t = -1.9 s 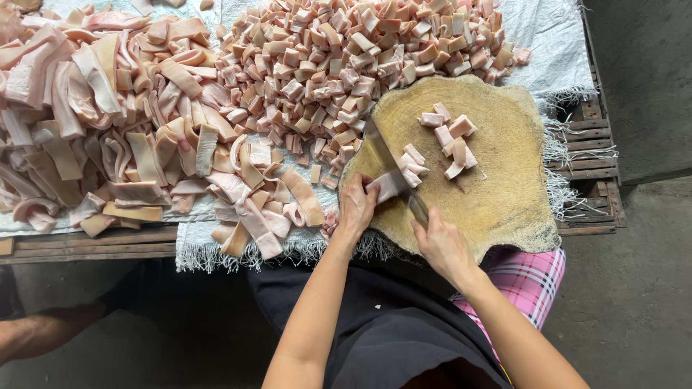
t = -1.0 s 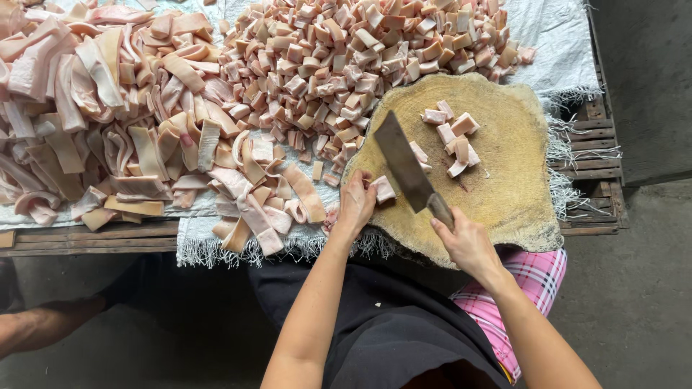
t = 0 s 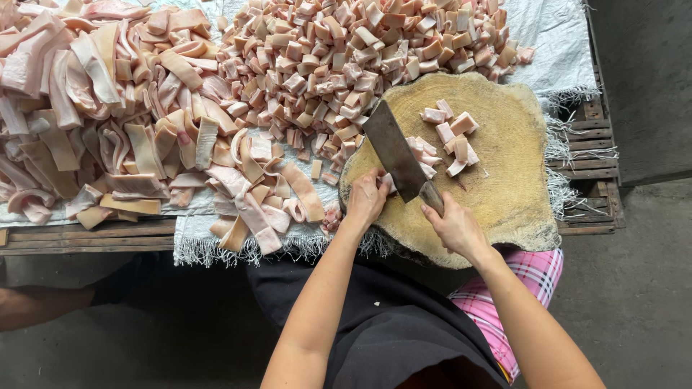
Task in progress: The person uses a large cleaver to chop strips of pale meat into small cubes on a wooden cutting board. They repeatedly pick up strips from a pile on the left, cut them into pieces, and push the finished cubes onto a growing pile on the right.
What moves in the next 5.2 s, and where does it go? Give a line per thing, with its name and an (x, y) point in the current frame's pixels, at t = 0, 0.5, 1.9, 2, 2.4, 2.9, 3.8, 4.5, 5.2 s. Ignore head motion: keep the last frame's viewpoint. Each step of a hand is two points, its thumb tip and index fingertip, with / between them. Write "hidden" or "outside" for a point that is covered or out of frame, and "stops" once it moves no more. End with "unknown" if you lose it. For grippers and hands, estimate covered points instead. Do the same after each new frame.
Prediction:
large cleaver: (398, 157) (415, 141) (436, 136) (448, 111) (420, 164) (409, 167) (438, 117) (437, 102) (417, 117)
pale meat strip with tan skin: (304, 191) (305, 194) (387, 201) (386, 201) (377, 204) (384, 200) (383, 195) stops
left hand: (386, 179)/(382, 174) (298, 194)/(291, 182) (359, 209)/(354, 203) (358, 209)/(352, 204) (351, 208)/(346, 202) (365, 205)/(360, 199) (371, 197)/(368, 191) (373, 192)/(369, 186) (366, 187)/(363, 179)
right hand: (425, 208)/(438, 210) (434, 213)/(442, 216) (457, 211)/(467, 213) (464, 210)/(475, 208) (444, 214)/(457, 217) (431, 221)/(447, 217) (456, 207)/(464, 210) (444, 209)/(454, 207) (437, 219)/(446, 210)

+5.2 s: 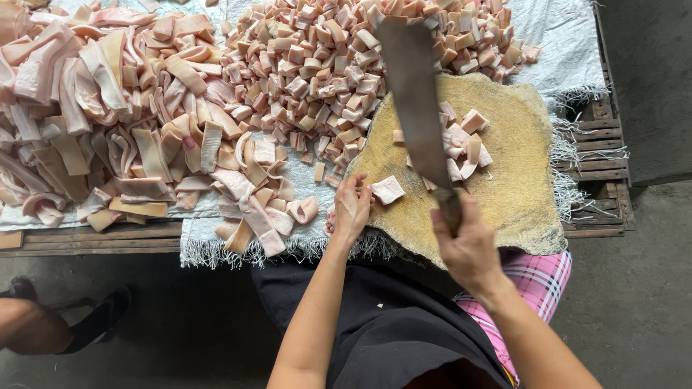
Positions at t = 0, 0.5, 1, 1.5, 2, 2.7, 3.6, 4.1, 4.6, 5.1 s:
large cleaver: (417, 113) (415, 157) (394, 167) (437, 126) (395, 163) (427, 158) (396, 159) (393, 158) (432, 90) (423, 108)
wide pale pink meat strip: (263, 227) (263, 227) (263, 227) (263, 227) (251, 213) (373, 182) (365, 194) (378, 188) stops
left hand: (367, 185)/(363, 176) (382, 204)/(384, 187) (387, 192)/(381, 178) (352, 194)/(344, 178) (283, 227)/(244, 219) (366, 195)/(363, 183) (344, 198)/(340, 192) (358, 193)/(352, 188) (365, 191)/(359, 187) (370, 187)/(365, 184)
right hand: (438, 216)/(447, 207) (433, 212)/(444, 214) (416, 223)/(432, 217) (451, 196)/(454, 199) (426, 215)/(437, 211) (453, 214)/(466, 207) (424, 214)/(436, 210) (416, 212)/(430, 200) (439, 199)/(452, 195) (445, 201)/(455, 193)

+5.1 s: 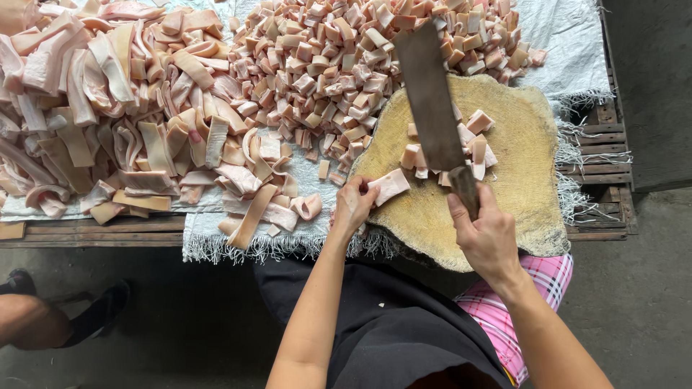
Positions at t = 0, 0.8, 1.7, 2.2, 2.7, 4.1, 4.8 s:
large cleaver: (435, 108) (425, 105) (425, 103) (395, 144) (464, 127) (435, 167) (425, 138)
narrow pale pink meat strip: (307, 205) (307, 205) (307, 205) (307, 205) (307, 205) (307, 205) (383, 189)
left hand: (377, 186)/(372, 183) (378, 187)/(373, 176) (393, 195)/(378, 175) (392, 189)/(389, 180) (326, 193)/(322, 183) (354, 166)/(350, 167) (362, 193)/(354, 188)
right hand: (454, 202)/(464, 194) (436, 210)/(449, 201) (442, 211)/(451, 210) (414, 195)/(426, 199) (473, 178)/(474, 187) (457, 223)/(475, 224) (448, 213)/(461, 208)

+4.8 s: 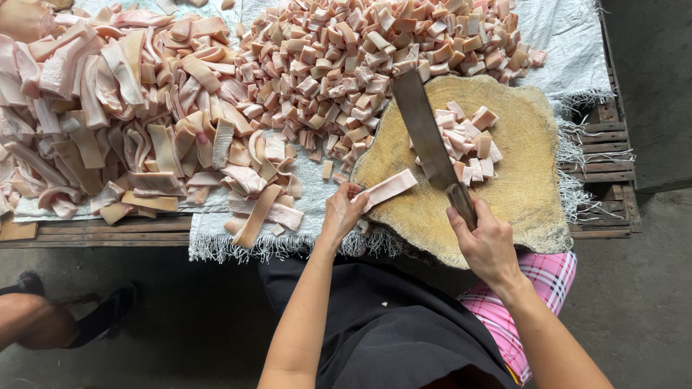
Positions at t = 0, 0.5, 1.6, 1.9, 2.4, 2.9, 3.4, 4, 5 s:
large cleaver: (426, 138) (408, 161) (395, 173) (409, 127) (406, 165) (386, 169) (459, 154) stops
long meat strip with tan skin: (257, 215) (257, 215) (257, 215) (257, 215) (257, 215) (257, 215) (262, 205) (401, 190) (407, 190)
left hand: (365, 194)/(357, 189) (360, 197)/(356, 193) (378, 190)/(374, 188) (379, 192)/(372, 187) (376, 197)/(371, 185) (282, 189)/(278, 179) (262, 222)/(249, 210) (367, 201)/(365, 177) (320, 160)/(323, 141)
right hand: (450, 212)/(463, 207) (435, 212)/(444, 208) (419, 226)/(435, 221) (437, 215)/(448, 212) (431, 222)/(441, 224) (420, 232)/(431, 225) (475, 210)/(491, 211) stops

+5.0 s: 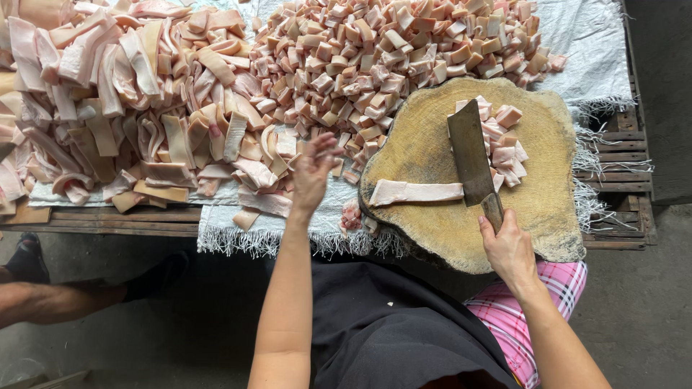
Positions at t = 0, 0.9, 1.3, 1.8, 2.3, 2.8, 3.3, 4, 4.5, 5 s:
large cleaver: (471, 158) (437, 151) (415, 167) (421, 149) (446, 121) (470, 121) (437, 151) (440, 145) (410, 172) (432, 133)
long meat strip with tan skin: (416, 192) (393, 199) (388, 203) (400, 198) (398, 201) (404, 197) (399, 195) (405, 195) (400, 195) (408, 200)
left hand: (332, 158)/(335, 139) (360, 205)/(357, 202) (361, 211)/(358, 207) (374, 206)/(370, 204) (379, 203)/(375, 200) (389, 199)/(385, 197) (388, 192)/(384, 190) (390, 189)/(394, 183) (399, 205)/(388, 191) (390, 193)/(395, 182)
right hand: (481, 217)/(501, 218) (460, 219)/(473, 216) (435, 223)/(451, 221) (441, 221)/(459, 215) (450, 218)/(463, 215) (479, 202)/(492, 203) (456, 215)/(468, 217) (459, 221)/(474, 217) (431, 228)/(446, 227) (458, 225)/(472, 221)

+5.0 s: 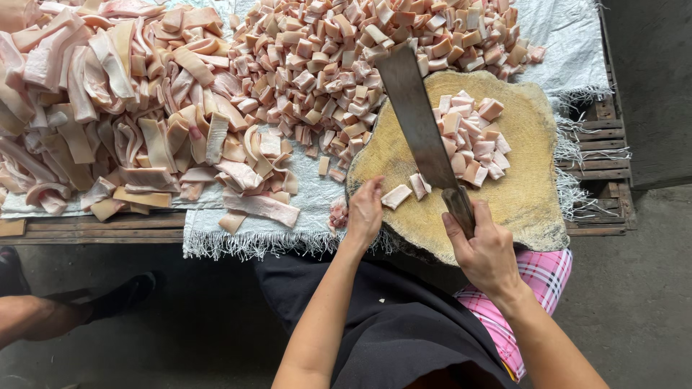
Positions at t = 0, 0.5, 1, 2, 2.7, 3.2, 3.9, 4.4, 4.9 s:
large cleaver: (417, 128) (398, 172) (403, 162) (447, 160) (404, 166) (396, 168) (400, 168) (391, 176) (409, 118)
flat pale meat strip: hidden hidden hidden (398, 188) (381, 199) (391, 190) stops
left hand: (378, 189)/(382, 178) (391, 206)/(383, 197) (328, 179)/(322, 168) (384, 203)/(386, 183) (359, 203)/(355, 200) (369, 201)/(365, 198) (373, 196)/(371, 195) (381, 194)/(378, 193) (358, 186)/(360, 180)
right hand: (446, 219)/(460, 213) (433, 224)/(442, 223) (432, 232)/(440, 232) (465, 216)/(482, 217) (425, 221)/(443, 213) (420, 222)/(436, 216) (428, 223)/(443, 219) (419, 227)/(436, 222) (430, 219)/(445, 216)

